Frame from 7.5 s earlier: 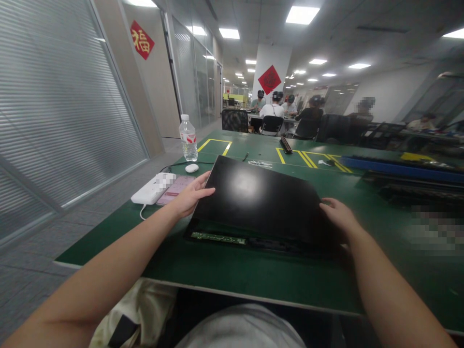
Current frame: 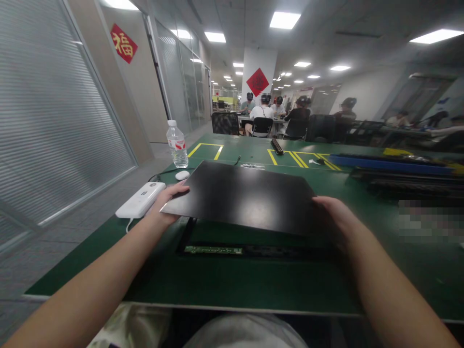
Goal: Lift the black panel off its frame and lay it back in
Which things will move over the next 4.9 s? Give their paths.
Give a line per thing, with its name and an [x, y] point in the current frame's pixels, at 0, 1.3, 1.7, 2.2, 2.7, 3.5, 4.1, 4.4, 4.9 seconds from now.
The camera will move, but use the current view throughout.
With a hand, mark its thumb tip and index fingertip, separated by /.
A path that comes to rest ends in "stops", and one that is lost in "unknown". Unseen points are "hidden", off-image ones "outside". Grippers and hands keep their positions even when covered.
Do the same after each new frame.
black rectangular panel: [251, 195] [255, 203] stops
left hand: [191, 190]/[198, 175] [205, 202]/[203, 190] [210, 206]/[206, 193] [212, 207]/[207, 195] [213, 209]/[210, 196] [210, 208]/[209, 197] [208, 205]/[210, 195] [208, 205]/[210, 193] [209, 202]/[207, 190]
right hand: [310, 202]/[302, 203] [318, 201]/[318, 198] [318, 201]/[319, 200] [320, 202]/[320, 202] [319, 203]/[318, 204] stops

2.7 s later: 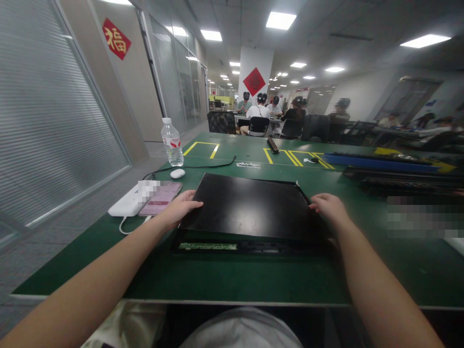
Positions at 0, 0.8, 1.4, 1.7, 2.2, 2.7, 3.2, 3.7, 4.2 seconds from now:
left hand: [207, 206]/[205, 194] [205, 205]/[204, 194] [202, 202]/[205, 192] [202, 203]/[205, 190] [203, 199]/[202, 188] [204, 203]/[204, 198] [202, 206]/[203, 203] [202, 206]/[202, 203] [202, 206]/[201, 199]

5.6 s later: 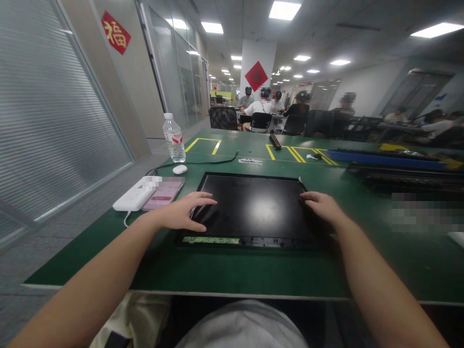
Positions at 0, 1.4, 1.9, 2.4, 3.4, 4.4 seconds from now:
left hand: [203, 229]/[216, 204] [208, 209]/[209, 195] [201, 200]/[206, 192] [197, 201]/[206, 193] [200, 191]/[201, 185] [207, 190]/[203, 184]
right hand: [307, 201]/[299, 197] [311, 197]/[305, 195] [314, 202]/[310, 200] stops

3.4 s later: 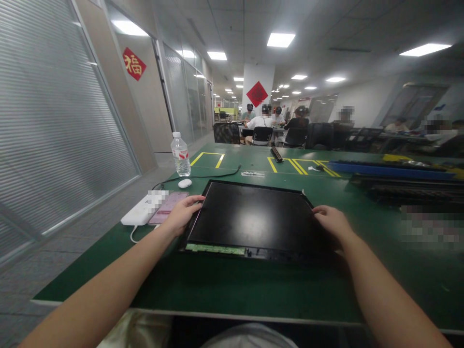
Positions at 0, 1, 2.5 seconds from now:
left hand: [204, 206]/[205, 199] [212, 204]/[207, 198] [216, 213]/[212, 199]

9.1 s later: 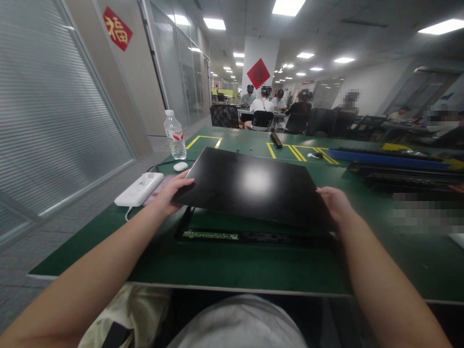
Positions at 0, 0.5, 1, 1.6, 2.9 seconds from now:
black rectangular panel: [255, 185] [249, 184] [249, 190] [252, 193] [254, 197]
left hand: [196, 182]/[202, 170] [196, 183]/[200, 172] [197, 189]/[196, 178] [203, 193]/[201, 181] [207, 198]/[204, 187]
right hand: [315, 193]/[304, 190] [317, 189]/[311, 185] [317, 190]/[314, 189] [318, 191]/[318, 190] [316, 196]/[312, 195]

